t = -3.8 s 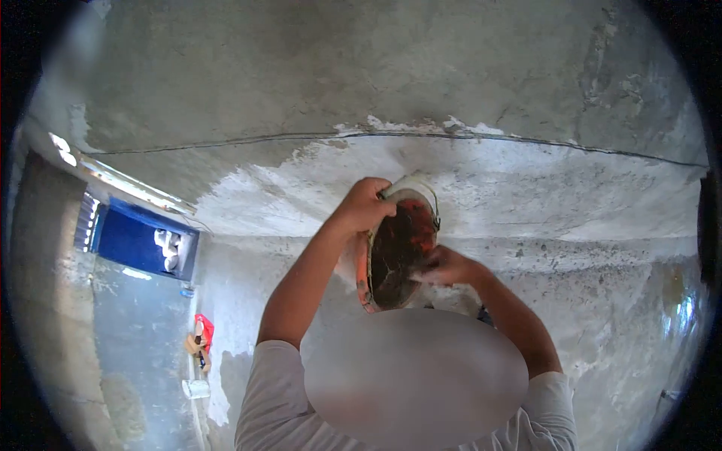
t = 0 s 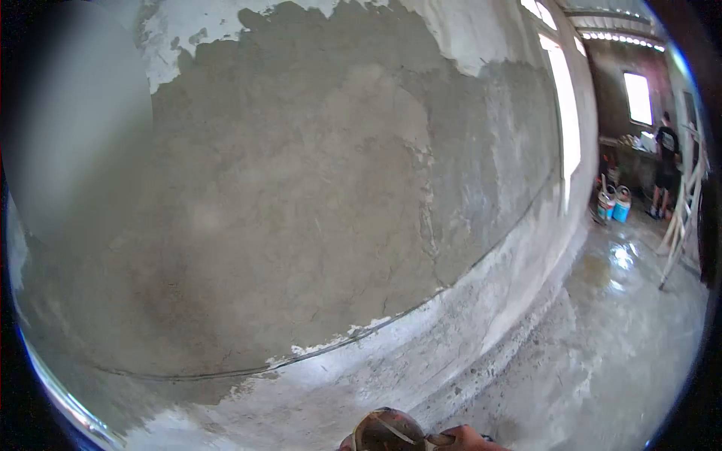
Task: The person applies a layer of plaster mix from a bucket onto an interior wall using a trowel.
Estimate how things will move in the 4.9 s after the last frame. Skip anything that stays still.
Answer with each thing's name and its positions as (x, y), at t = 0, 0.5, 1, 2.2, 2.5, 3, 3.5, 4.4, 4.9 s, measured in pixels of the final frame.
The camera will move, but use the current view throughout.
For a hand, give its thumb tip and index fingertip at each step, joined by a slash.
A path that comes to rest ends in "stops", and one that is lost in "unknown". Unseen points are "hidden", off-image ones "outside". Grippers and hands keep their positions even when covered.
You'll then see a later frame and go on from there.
orange plaster bucket: (388, 433) hidden hidden (403, 421) (385, 423) (374, 427) (392, 405) (405, 409) (396, 410)
pointed trowel with wooden handle: hidden hidden hidden (421, 436) (393, 430) (381, 404) (411, 405) stops

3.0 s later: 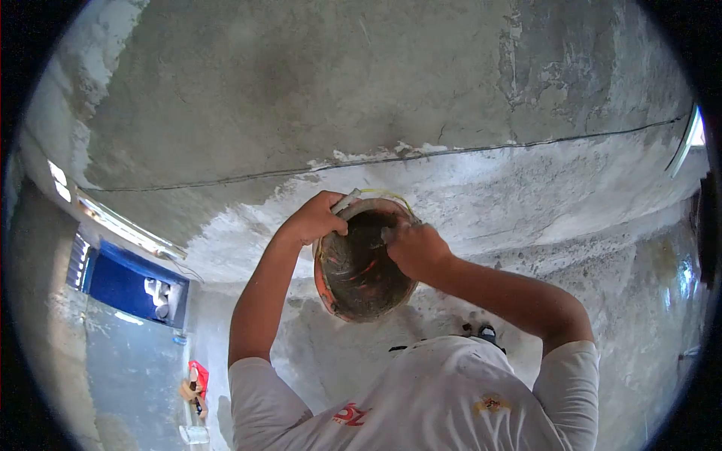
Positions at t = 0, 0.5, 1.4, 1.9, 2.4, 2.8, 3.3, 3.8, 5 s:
orange plaster bucket: (365, 258) (400, 243) (402, 252) (392, 249) (390, 250) (392, 246) (396, 239) (414, 232) (369, 247)
pointed trowel with wooden handle: (384, 236) (417, 253) (418, 256) (417, 256) (412, 242) (413, 246) (425, 228) (434, 241) (480, 232)
left hand: (345, 231)/(356, 211) (373, 212)/(383, 197) (379, 214)/(394, 195) (370, 213)/(384, 192) (369, 213)/(384, 191) (373, 210)/(387, 191) (376, 204)/(387, 187) (402, 195)/(411, 184) (324, 234)/(325, 220)
right hand: (399, 251)/(399, 243) (432, 253)/(436, 248) (447, 267)/(438, 256) (447, 259)/(443, 253) (442, 250)/(436, 244) (439, 248)/(434, 242) (452, 240)/(453, 234) (449, 250)/(449, 239) (509, 259)/(487, 263)

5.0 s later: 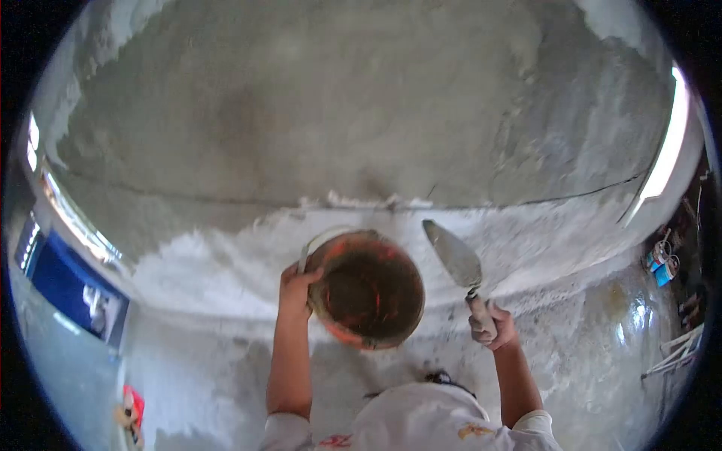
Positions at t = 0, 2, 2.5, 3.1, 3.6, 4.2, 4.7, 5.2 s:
orange plaster bucket: (365, 290) hidden hidden (407, 289) (365, 315) (330, 330) (377, 317) (389, 309)
pointed trowel with wooden handle: (466, 280) hidden hidden (531, 137) (419, 298) (376, 346) (389, 326) (401, 314)

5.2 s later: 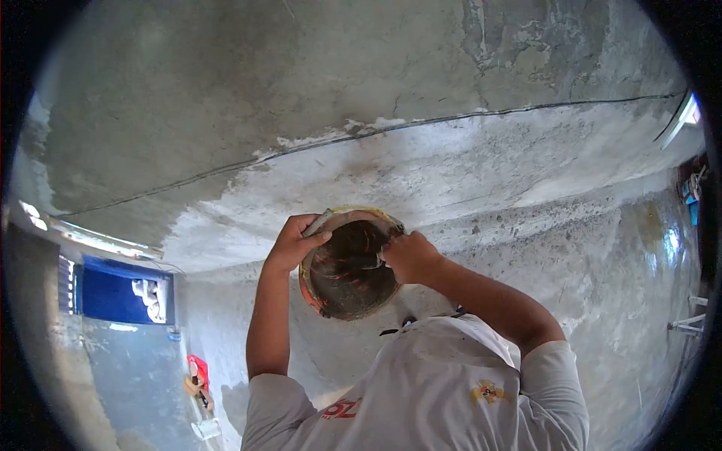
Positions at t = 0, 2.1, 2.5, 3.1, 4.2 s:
orange plaster bucket: (352, 264) hidden (356, 229) (348, 259) (317, 244)
pointed trowel with wooden handle: (377, 262) hidden hidden (374, 260) (355, 255)

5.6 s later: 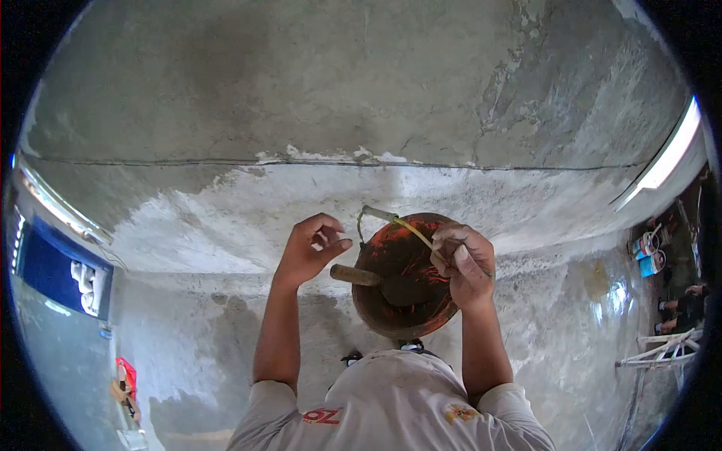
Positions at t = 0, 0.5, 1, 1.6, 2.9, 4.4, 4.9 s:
orange plaster bucket: (407, 276) (405, 303) (392, 320) (397, 313) (426, 251) (167, 249) (136, 230)
pointed trowel with wooden handle: (380, 283) (381, 328) (365, 341) (372, 335) (399, 255) hidden hidden
left hand: (346, 243)/(337, 235) (341, 260)/(342, 250) (349, 278)/(350, 259) (282, 295)/(329, 237) (291, 257)/(345, 227) (160, 237)/(154, 230) (128, 220)/(127, 218)
right hand: (464, 249)/(440, 238) (496, 258)/(457, 245) (507, 257)/(457, 250) (515, 264)/(466, 251) (515, 202)/(477, 209) (182, 222)/(183, 228) (144, 220)/(143, 220)

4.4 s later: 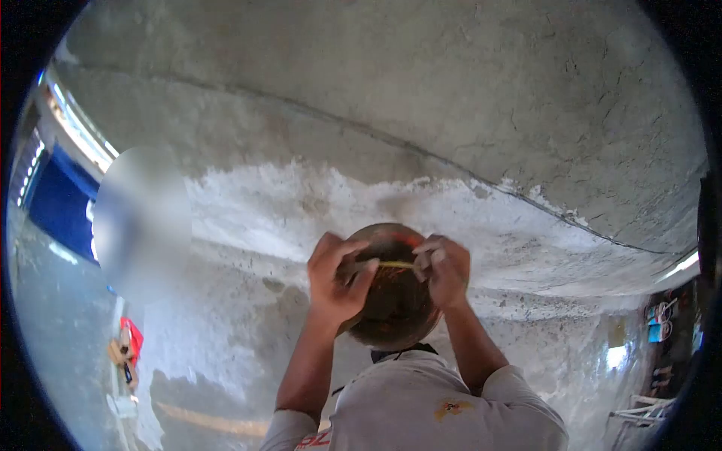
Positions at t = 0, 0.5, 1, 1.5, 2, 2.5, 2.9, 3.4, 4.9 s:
orange plaster bucket: (389, 285) (262, 216) (172, 206) (148, 190) (135, 186) (126, 197) (129, 191) (132, 203) (132, 239)
left hand: (368, 260)/(365, 246) (242, 194)/(239, 190) (168, 186)/(166, 181) (146, 174)/(145, 171) (136, 174)/(137, 171) (124, 181)/(126, 177) (121, 183)/(124, 179) (103, 180)/(104, 174) (136, 228)/(142, 222)
right hand: (438, 250)/(419, 253) (282, 202)/(276, 201) (187, 199)/(187, 196) (156, 199)/(157, 195) (137, 194)/(141, 192) (133, 195)/(141, 195) (128, 193)/(135, 194) (120, 194)/(128, 195) (130, 240)/(138, 236)

